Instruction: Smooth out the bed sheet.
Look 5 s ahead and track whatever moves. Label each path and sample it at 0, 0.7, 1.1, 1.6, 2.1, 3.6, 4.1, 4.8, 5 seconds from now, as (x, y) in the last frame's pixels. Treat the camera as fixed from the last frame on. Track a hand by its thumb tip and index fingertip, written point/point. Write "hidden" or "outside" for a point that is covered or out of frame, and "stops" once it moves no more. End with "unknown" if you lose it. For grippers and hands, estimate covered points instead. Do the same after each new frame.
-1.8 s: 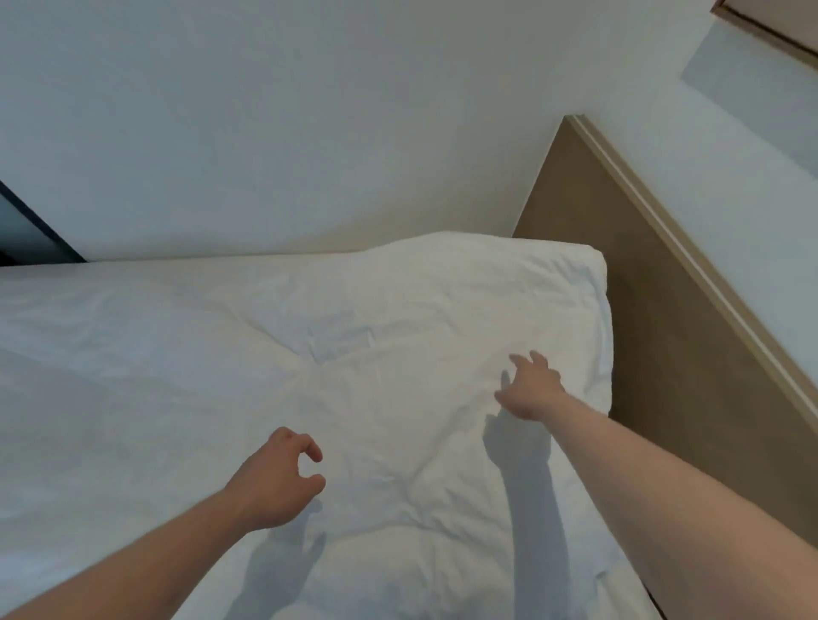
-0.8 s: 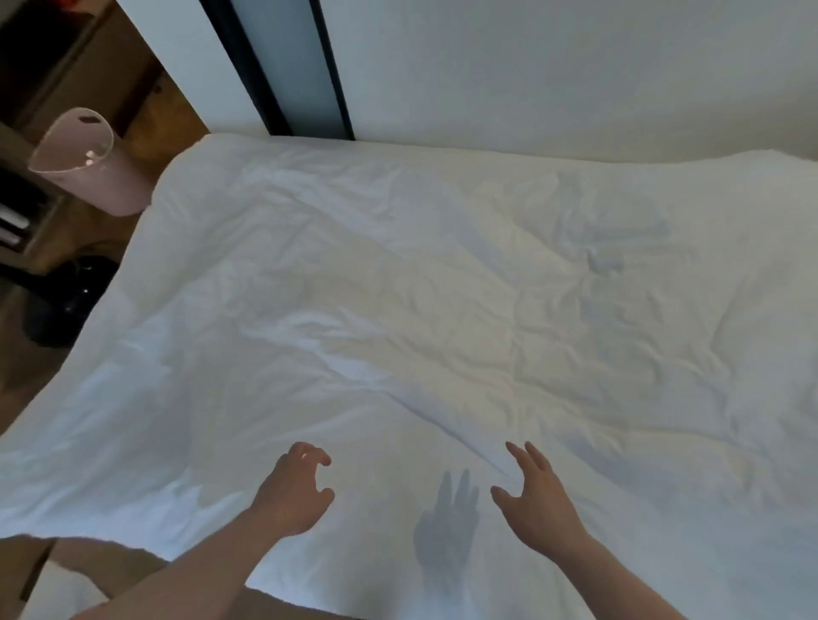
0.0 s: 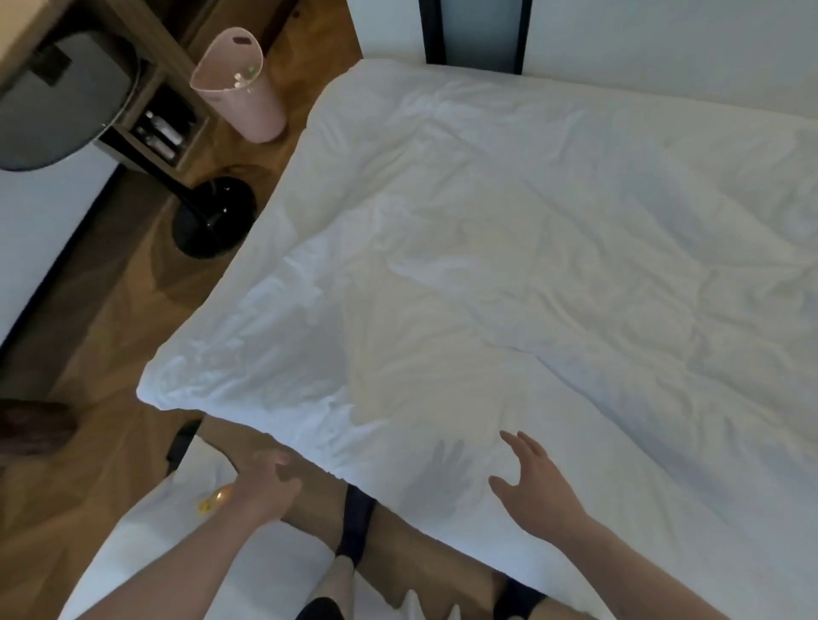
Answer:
white quilt: (550, 307) (421, 316) (386, 314) (345, 301) (367, 302) (361, 332) (352, 333) (380, 326) (380, 313)
left hand: (297, 482)/(287, 460) (309, 408)/(298, 427) (273, 420)/(275, 423) (241, 413)/(266, 439) (225, 379)/(231, 393) (217, 439)/(204, 446) (175, 422)/(144, 415) (179, 382)/(147, 376) (181, 385)/(147, 368)
right hand: (492, 474)/(504, 429) (351, 462)/(367, 428) (289, 469)/(315, 405) (310, 411)/(302, 419) (307, 436)/(300, 440) (298, 459)/(301, 457) (323, 488)/(317, 528) (363, 465)/(356, 466) (391, 450)/(406, 442)

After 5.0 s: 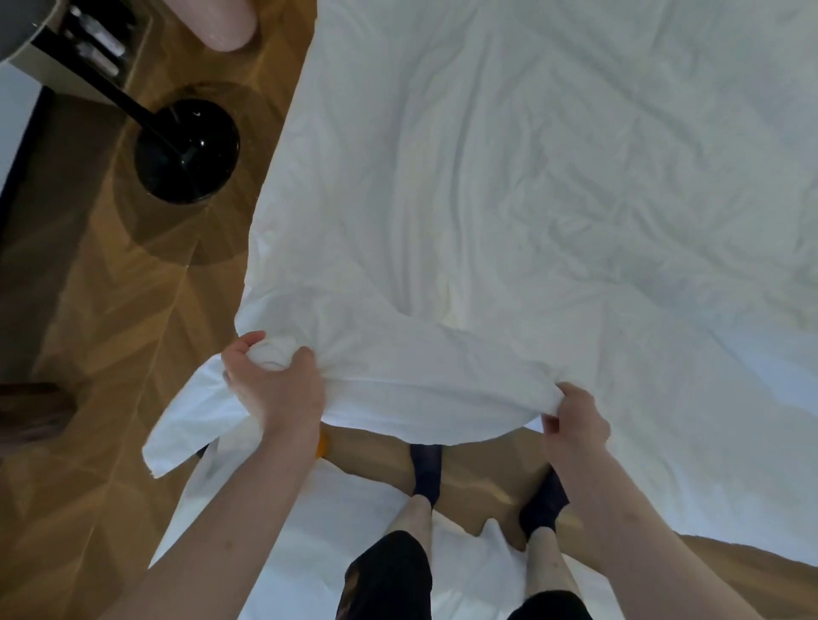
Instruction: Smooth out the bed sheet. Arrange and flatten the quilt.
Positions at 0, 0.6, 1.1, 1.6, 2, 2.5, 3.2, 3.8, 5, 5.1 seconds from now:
white quilt: (550, 236) (637, 201) (697, 182) (666, 82) (595, 48) (666, 198) stops
left hand: (307, 347)/(260, 330) (330, 296)/(302, 261) (379, 277)/(372, 270) (407, 181)/(371, 186) outside (476, 230)/(477, 207) outside outside outside outside
right hand: (547, 395)/(558, 384) (574, 372)/(588, 370) (623, 341)/(644, 357) (646, 240)/(654, 226) outside (601, 294)/(627, 278) outside outside outside outside

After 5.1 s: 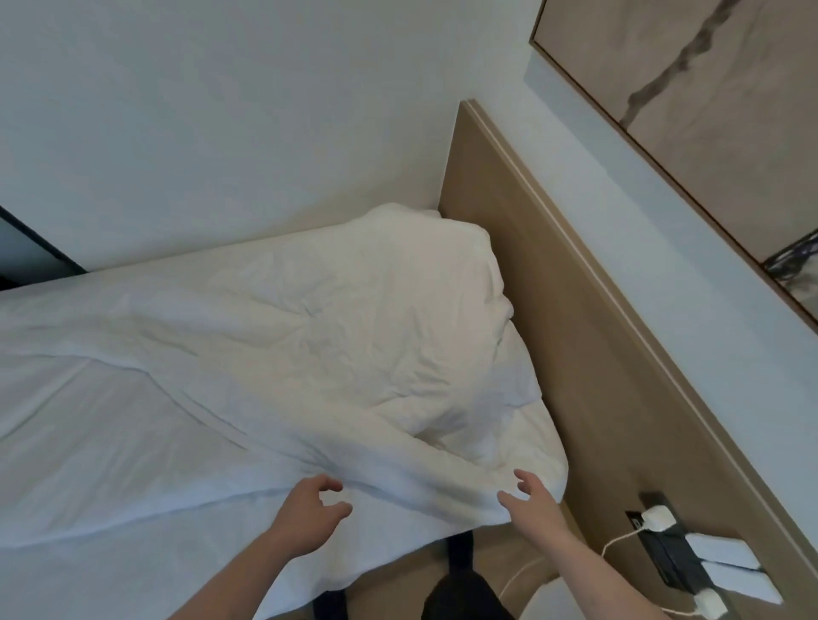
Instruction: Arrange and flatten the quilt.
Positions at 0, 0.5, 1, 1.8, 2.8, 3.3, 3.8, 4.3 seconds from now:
white quilt: (275, 364) (275, 364) (365, 349) (370, 355) (334, 388) (323, 395) (328, 384) (347, 368)
left hand: (350, 503)/(343, 485) (402, 459)/(392, 455) (437, 458)/(425, 476) (429, 455)/(435, 460) (396, 471)/(398, 480) (476, 485)/(477, 489) (477, 386)/(478, 384) (477, 347)/(476, 343)
right hand: (497, 492)/(513, 472) (497, 404)/(506, 391) (477, 437)/(501, 427) (522, 449)/(519, 481) (522, 447)/(520, 435) (518, 417)/(515, 410) (518, 465)/(516, 474) (541, 403)/(509, 450)

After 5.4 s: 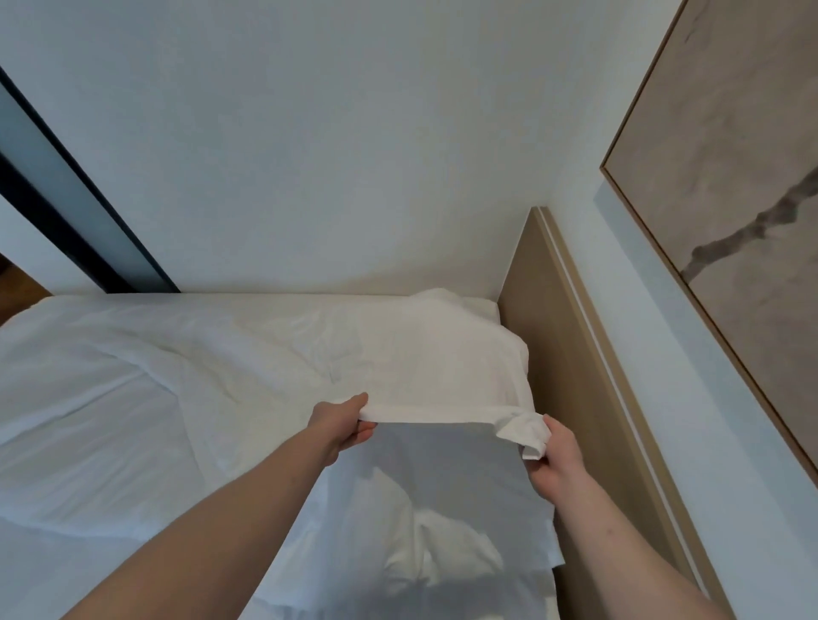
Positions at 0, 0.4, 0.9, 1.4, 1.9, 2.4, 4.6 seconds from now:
white quilt: (288, 415) (389, 386) (286, 408) (286, 408) (286, 408) (286, 408) (128, 471)
left hand: (368, 396)/(366, 413) (438, 222)/(433, 238) (345, 417)/(343, 408) (137, 507)/(143, 484) outside outside outside
right hand: (535, 418)/(522, 417) (565, 233)/(555, 239) (443, 397)/(458, 375) (279, 464)/(293, 422) (113, 529)/(148, 475) (15, 615)/(71, 561) (56, 617)/outside

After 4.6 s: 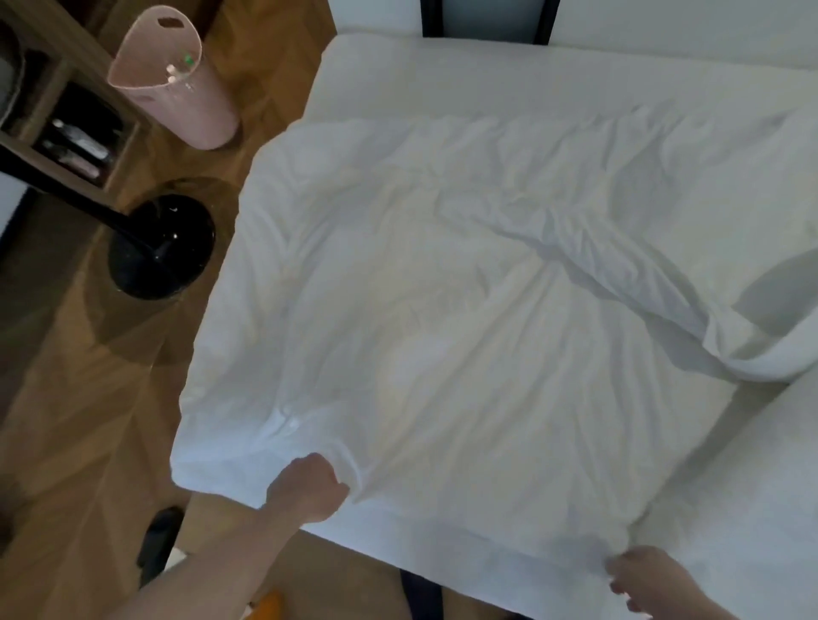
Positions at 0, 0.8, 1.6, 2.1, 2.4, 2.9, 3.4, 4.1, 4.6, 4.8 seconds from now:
white quilt: (537, 332) (465, 299) (444, 283) (462, 297) (449, 286) (408, 248) (413, 237) (419, 228) (461, 216) (460, 216)
left hand: (344, 484)/(330, 502) (327, 347)/(319, 335) (249, 219)/(202, 191) (321, 383)/(298, 356) (305, 265)/(273, 233) (353, 238)/(314, 218) (352, 246)/(324, 231) (352, 237)/(323, 223) (326, 168)/(282, 158) (313, 200)/(289, 178)
right hand: (608, 567)/(613, 585) (434, 294)/(484, 310) (392, 186)/(397, 176) (434, 384)/(456, 342) (405, 274)/(416, 224) (413, 234)/(437, 196) (420, 236)/(440, 210) (415, 232)/(430, 200) (502, 186)/(529, 165) (519, 196)/(522, 188)

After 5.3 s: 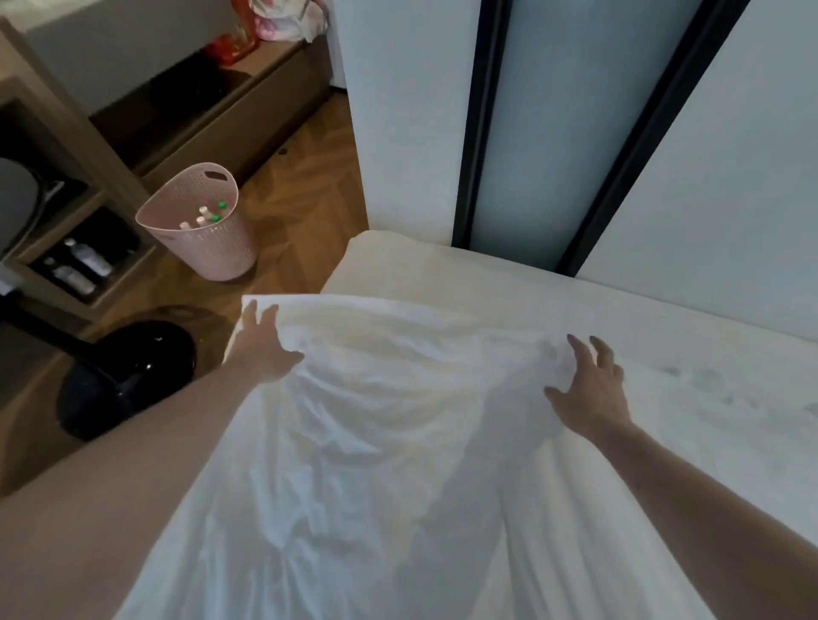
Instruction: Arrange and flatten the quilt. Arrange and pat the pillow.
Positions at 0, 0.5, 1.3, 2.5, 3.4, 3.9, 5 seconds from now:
white quilt: (486, 460) (510, 556) stops
left hand: (303, 353)/(271, 303) (399, 385)/(372, 354) (400, 387)/(380, 356) (733, 442)/(700, 411) (725, 443)/(694, 409) (734, 446)/(697, 411) (741, 445)/(705, 411)
right hand: (548, 388)/(571, 340) (514, 430)/(545, 395) (515, 431)/(537, 396) outside outside outside outside

